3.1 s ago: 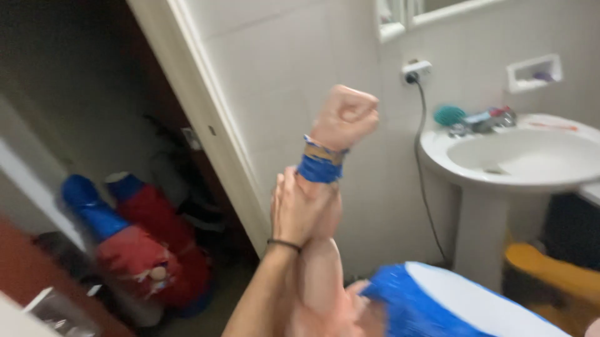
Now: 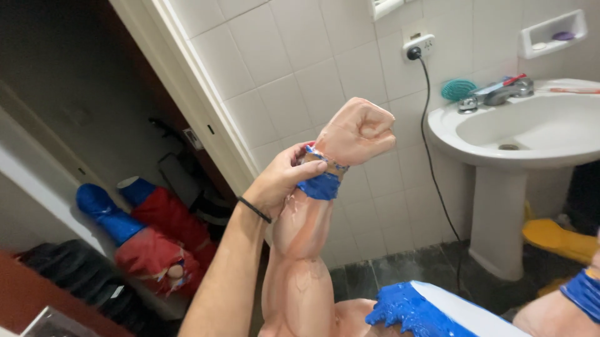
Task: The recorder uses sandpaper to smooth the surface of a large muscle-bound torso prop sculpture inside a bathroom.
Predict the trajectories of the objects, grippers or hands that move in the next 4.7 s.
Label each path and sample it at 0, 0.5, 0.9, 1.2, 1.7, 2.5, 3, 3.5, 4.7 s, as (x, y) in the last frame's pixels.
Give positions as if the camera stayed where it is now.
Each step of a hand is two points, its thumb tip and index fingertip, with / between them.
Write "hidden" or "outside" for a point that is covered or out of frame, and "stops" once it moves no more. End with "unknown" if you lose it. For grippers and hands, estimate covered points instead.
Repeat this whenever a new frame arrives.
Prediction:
muscular torso sculpture: (384, 323) outside outside outside (394, 330) outside outside (419, 326) (407, 306)
dark gray sandpaper sheet: hidden hidden hidden hidden hidden hidden outside (547, 282) (496, 262)
left hand: (321, 159)/(322, 143) (289, 199)/(304, 179) (290, 233)/(297, 203) (289, 223)/(298, 216) (296, 225)/(288, 232) (311, 238)/(272, 216) (442, 304)/(437, 260) (431, 276)/(431, 233) (426, 269)/(420, 233)

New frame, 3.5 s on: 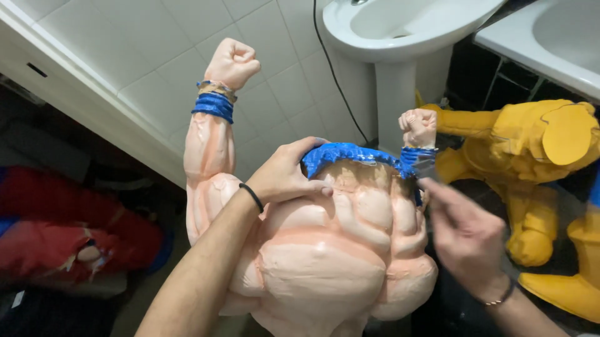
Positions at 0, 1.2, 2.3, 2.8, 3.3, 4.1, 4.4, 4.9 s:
muscular torso sculpture: (328, 239) (320, 223) (309, 222) (312, 222) (313, 226) (319, 222) stops
dark gray sandpaper sheet: (426, 168) (385, 163) (370, 166) (382, 169) (367, 167) (411, 177) (404, 187) (410, 168)
right hand: (441, 198)/(439, 178) (373, 192)/(352, 165) (348, 209)/(332, 167) (381, 178)/(361, 170) (339, 189)/(332, 160) (417, 194)/(409, 169) (384, 188)/(377, 165) (408, 179)/(398, 157)

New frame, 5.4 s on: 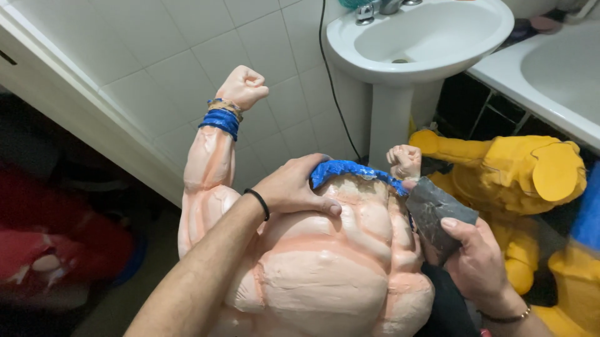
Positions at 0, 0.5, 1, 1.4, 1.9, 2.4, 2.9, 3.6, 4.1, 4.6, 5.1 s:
dark gray sandpaper sheet: (439, 217) (411, 184) (398, 185) (370, 182) (370, 183) (383, 184) (372, 184) (364, 184) (382, 183) (337, 179) (351, 184)
right hand: (442, 208)/(425, 194) (419, 203)/(415, 191) (400, 207)/(384, 187) (388, 208)/(376, 191) (389, 205)/(374, 194) (392, 201)/(382, 192) (385, 198)/(373, 192) (386, 200)/(376, 190) (381, 199)/(375, 188) (355, 197)/(354, 188) (361, 196)/(361, 186)

